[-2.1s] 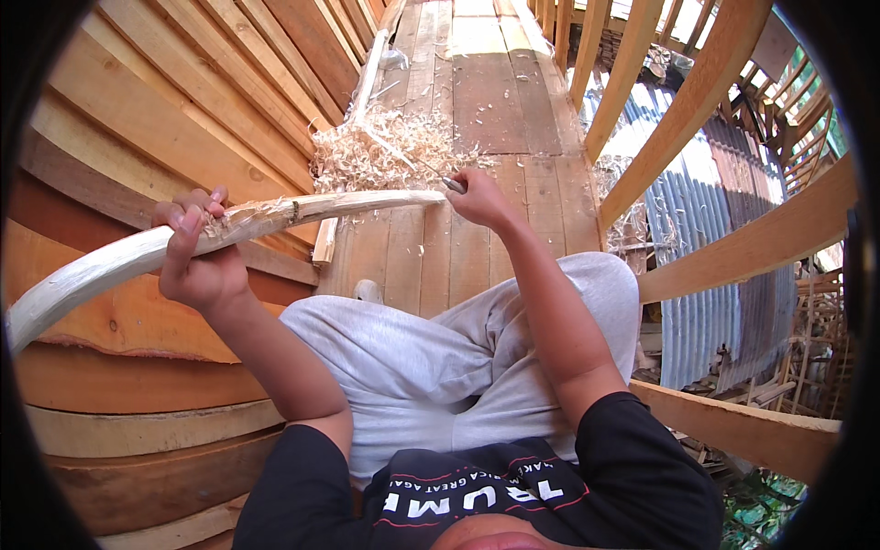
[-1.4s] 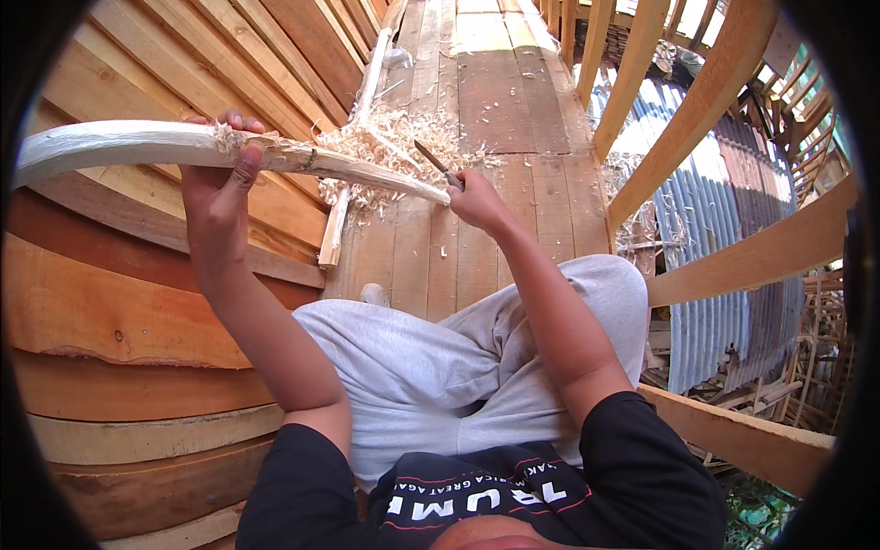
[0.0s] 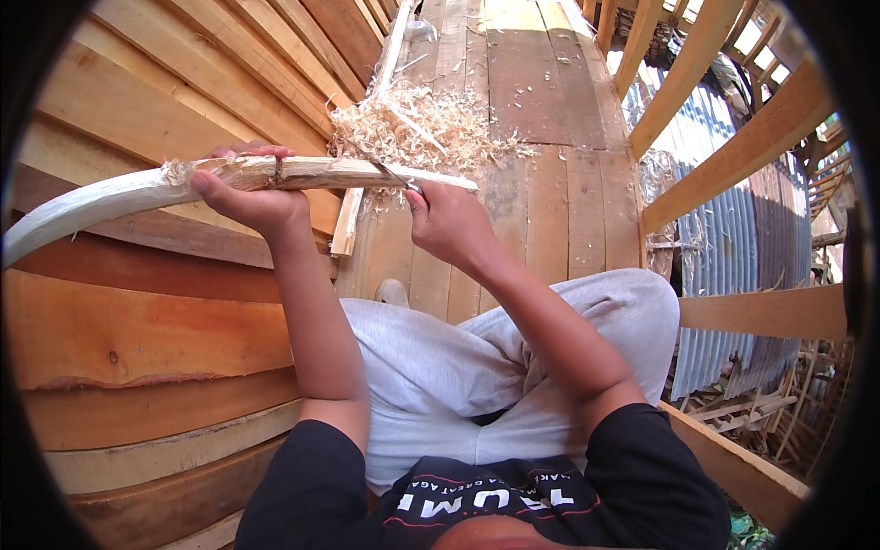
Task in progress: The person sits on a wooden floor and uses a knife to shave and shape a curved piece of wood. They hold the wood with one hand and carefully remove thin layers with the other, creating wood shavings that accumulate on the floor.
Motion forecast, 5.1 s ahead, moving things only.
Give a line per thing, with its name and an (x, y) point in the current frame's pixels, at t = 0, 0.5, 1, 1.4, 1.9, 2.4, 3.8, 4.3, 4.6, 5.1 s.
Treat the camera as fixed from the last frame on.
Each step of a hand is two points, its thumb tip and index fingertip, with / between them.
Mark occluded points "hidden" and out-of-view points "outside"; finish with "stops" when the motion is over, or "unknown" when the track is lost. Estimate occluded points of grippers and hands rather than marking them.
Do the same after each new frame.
curved pale wooden stick: (236, 175) (243, 186) (268, 209) (265, 214) (251, 227) (259, 213) (244, 221) (245, 218) (232, 211) (242, 216)
knife with dark handle: (385, 169) (395, 174) (395, 162) (415, 182) (378, 185) (447, 176) (386, 190) (401, 187) stops
left hand: (183, 185)/(230, 156) (189, 198)/(239, 166) (216, 230)/(267, 172) (212, 248)/(266, 182) (209, 278)/(260, 195) (210, 258)/(263, 183) (193, 256)/(244, 191) (190, 246)/(241, 192) (183, 237)/(232, 193) (195, 247)/(245, 190)
right hand: (414, 193)/(425, 205) (419, 193)/(434, 205) (427, 191)/(441, 202) (439, 192)/(451, 223) (444, 186)/(445, 214) (468, 192)/(469, 210) (432, 189)/(435, 216) stops

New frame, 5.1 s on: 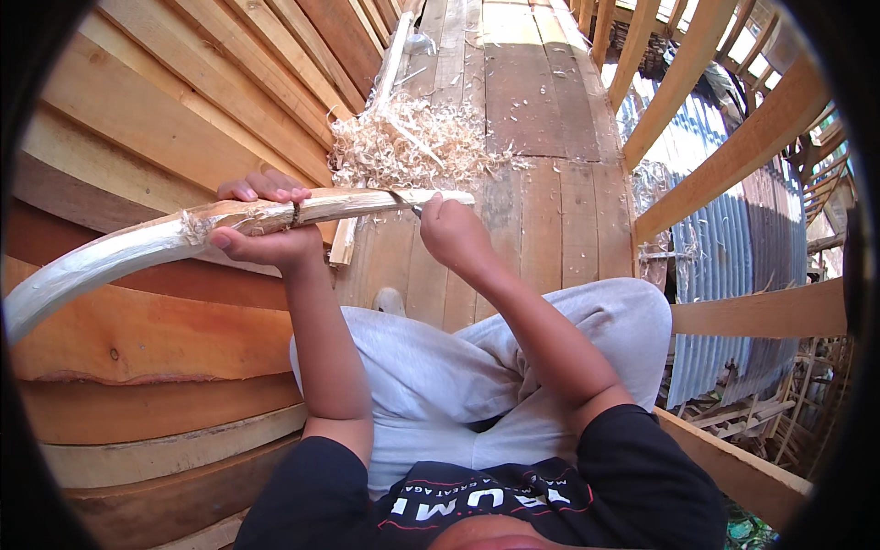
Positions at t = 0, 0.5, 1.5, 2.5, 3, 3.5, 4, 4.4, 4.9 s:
curved pale wooden stick: (250, 217) (262, 219) (263, 210) (249, 191) (250, 202) (260, 206) (233, 204) (233, 205) (231, 196)
knife with dark handle: (396, 197) (389, 197) (416, 174) (442, 181) (432, 190) (410, 188) (369, 186) (360, 186) (390, 184)
left hand: (204, 244)/(253, 192) (211, 255)/(263, 191) (210, 247)/(264, 185) (201, 192)/(217, 184) (200, 214)/(251, 179) (201, 238)/(257, 177) (184, 220)/(234, 186) stops
right hand: (432, 198)/(435, 228) (433, 196)/(435, 225) (459, 203)/(464, 222) (463, 191)/(460, 219) (457, 191)/(460, 216) (445, 190)/(449, 213) (413, 197)/(427, 230) (403, 204)/(421, 228) (415, 206)/(425, 225)

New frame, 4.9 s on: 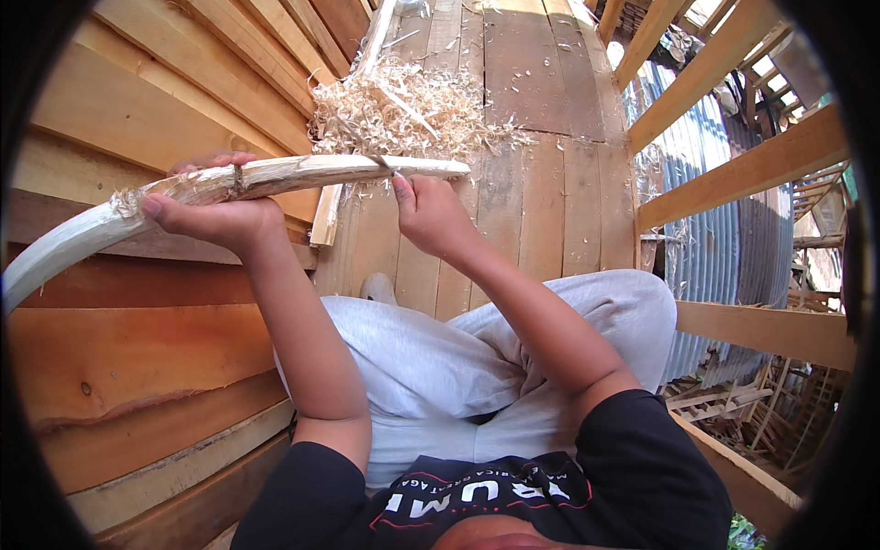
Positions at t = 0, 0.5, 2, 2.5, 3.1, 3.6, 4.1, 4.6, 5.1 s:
curved pale wooden stick: (193, 187) (195, 172) (195, 189) (194, 194) (194, 189) (197, 184) (205, 180) (208, 178) (223, 171)
knife with dark handle: (378, 159) (427, 154) (423, 155) (420, 163) (387, 150) (422, 148) (447, 154) (456, 154) (454, 165)
left hand: (137, 216)/(197, 173) (141, 196)/(187, 171) (141, 208)/(197, 171) (139, 216)/(195, 174) (137, 210)/(198, 172) (142, 200)/(197, 166) (153, 191)/(201, 163) (159, 190)/(209, 160) (181, 183)/(235, 144)
right hand: (406, 185)/(416, 205) (434, 174)/(444, 202) (437, 170)/(449, 201) (434, 174)/(452, 206) (422, 172)/(446, 207) (434, 168)/(447, 199) (460, 173)/(467, 197) (468, 174)/(473, 202) (464, 171)/(481, 199)

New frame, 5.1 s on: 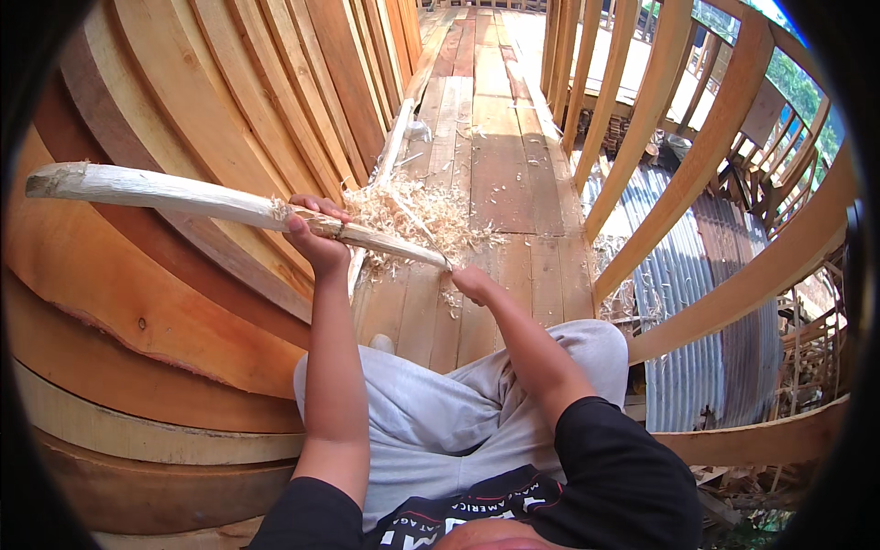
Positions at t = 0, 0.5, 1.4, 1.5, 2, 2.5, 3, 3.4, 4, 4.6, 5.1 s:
curved pale wooden stick: (305, 220) (386, 208) (298, 190) (286, 196) (297, 191) (303, 200) (278, 213) (281, 208) (283, 208) (264, 205) (267, 202)
knife with dark handle: (444, 257) (455, 259) (443, 254) (442, 255) (437, 258) (432, 262) (427, 267) (428, 259) (413, 254) (413, 246) (426, 262)
left hand: (283, 216)/(311, 208) (385, 204)/(387, 190) (273, 183)/(306, 181) (261, 187)/(294, 185) (269, 171)/(287, 174) (292, 182)/(293, 181) (343, 204)/(330, 209) (348, 205)/(336, 206) (353, 217)/(338, 209) (324, 209)/(320, 212) (326, 208)/(323, 210)
right hand: (451, 262)/(464, 284) (465, 275)/(473, 293) (457, 275)/(464, 289) (454, 271)/(462, 287) (455, 268)/(459, 288) (454, 261)/(457, 277) (434, 267)/(437, 283) (430, 275)/(431, 294) (425, 268)/(433, 290) (425, 267)/(432, 290) (436, 273)/(441, 295)

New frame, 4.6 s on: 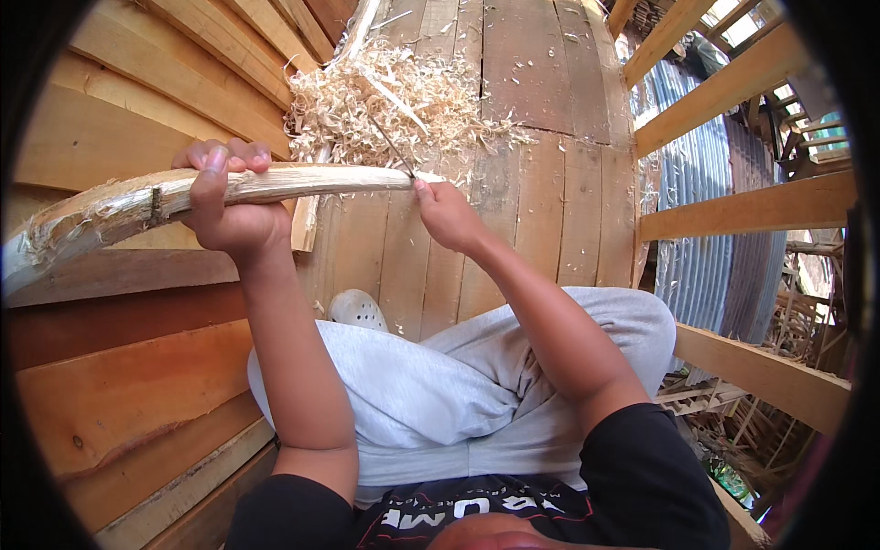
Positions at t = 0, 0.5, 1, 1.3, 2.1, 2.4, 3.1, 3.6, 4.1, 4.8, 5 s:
curved pale wooden stick: (110, 210) (110, 206) (108, 205) (110, 204) (115, 200) (116, 208) (121, 210) (123, 208) (124, 211) (118, 227) (118, 209)
knife with dark handle: (396, 153) (417, 172) (423, 178) (433, 183) (434, 182) (435, 188) (434, 180) (438, 182) (437, 183) hidden hidden
left hand: (214, 160)/(211, 163) (216, 158)/(214, 161) (218, 160)/(219, 163) (214, 159)/(214, 164) (214, 151)/(213, 156) (218, 156)/(214, 161) (244, 171)/(225, 159) (256, 169)/(238, 161) (253, 172)/(232, 162) (244, 176)/(228, 169) (238, 167)/(227, 163)
right hand: (416, 184)/(427, 216) (432, 189)/(438, 217) (434, 190)/(439, 220) (443, 191)/(452, 222) (443, 206)/(456, 216) (448, 211)/(463, 223) (448, 210)/(451, 208) (446, 206)/(456, 208) (447, 208)/(453, 206) (463, 228)/(470, 225) (465, 232)/(472, 230)

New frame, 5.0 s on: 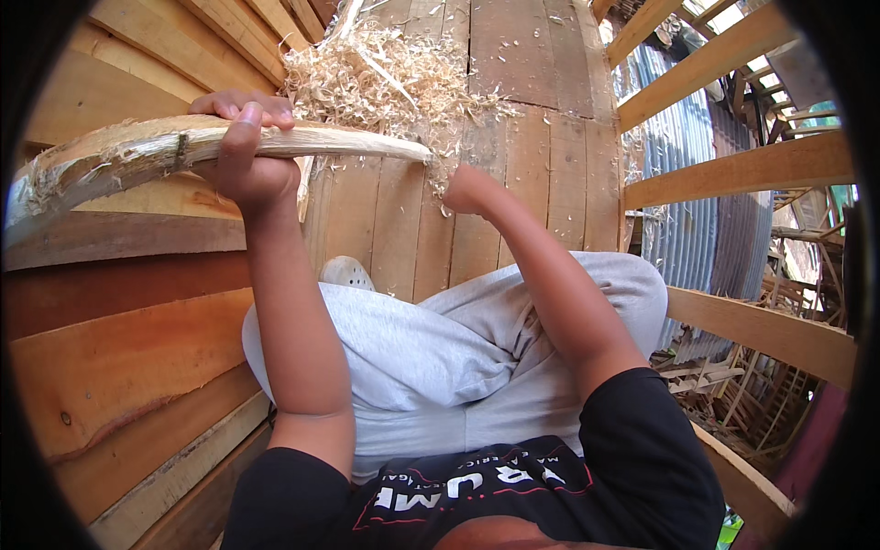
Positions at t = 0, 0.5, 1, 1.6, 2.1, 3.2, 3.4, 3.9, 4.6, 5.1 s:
curved pale wooden stick: (124, 155) (83, 193) (71, 236) (74, 233) (76, 231) (78, 233) (80, 226) (78, 229) (72, 234) (68, 241)
knife with dark handle: hidden hidden (475, 208) (440, 210) (470, 219) (478, 177) (486, 208) (466, 141) (437, 146) (463, 188)
left hand: (247, 115)/(235, 113) (187, 137)/(179, 139) (145, 174)/(138, 173) (145, 170)/(139, 170) (146, 171)/(140, 171) (149, 169)/(144, 172) (151, 165)/(145, 169) (151, 169)/(143, 170) (143, 177)/(139, 172) (138, 187)/(130, 179)
right hand: (454, 199)/(461, 198) (467, 187)/(470, 185) (511, 198)/(508, 186) (477, 199)/(473, 184) (505, 200)/(497, 185) (513, 181)/(507, 166) (514, 198)/(506, 185) (495, 157)/(496, 144) (470, 158)/(469, 143) (494, 183)/(485, 167)

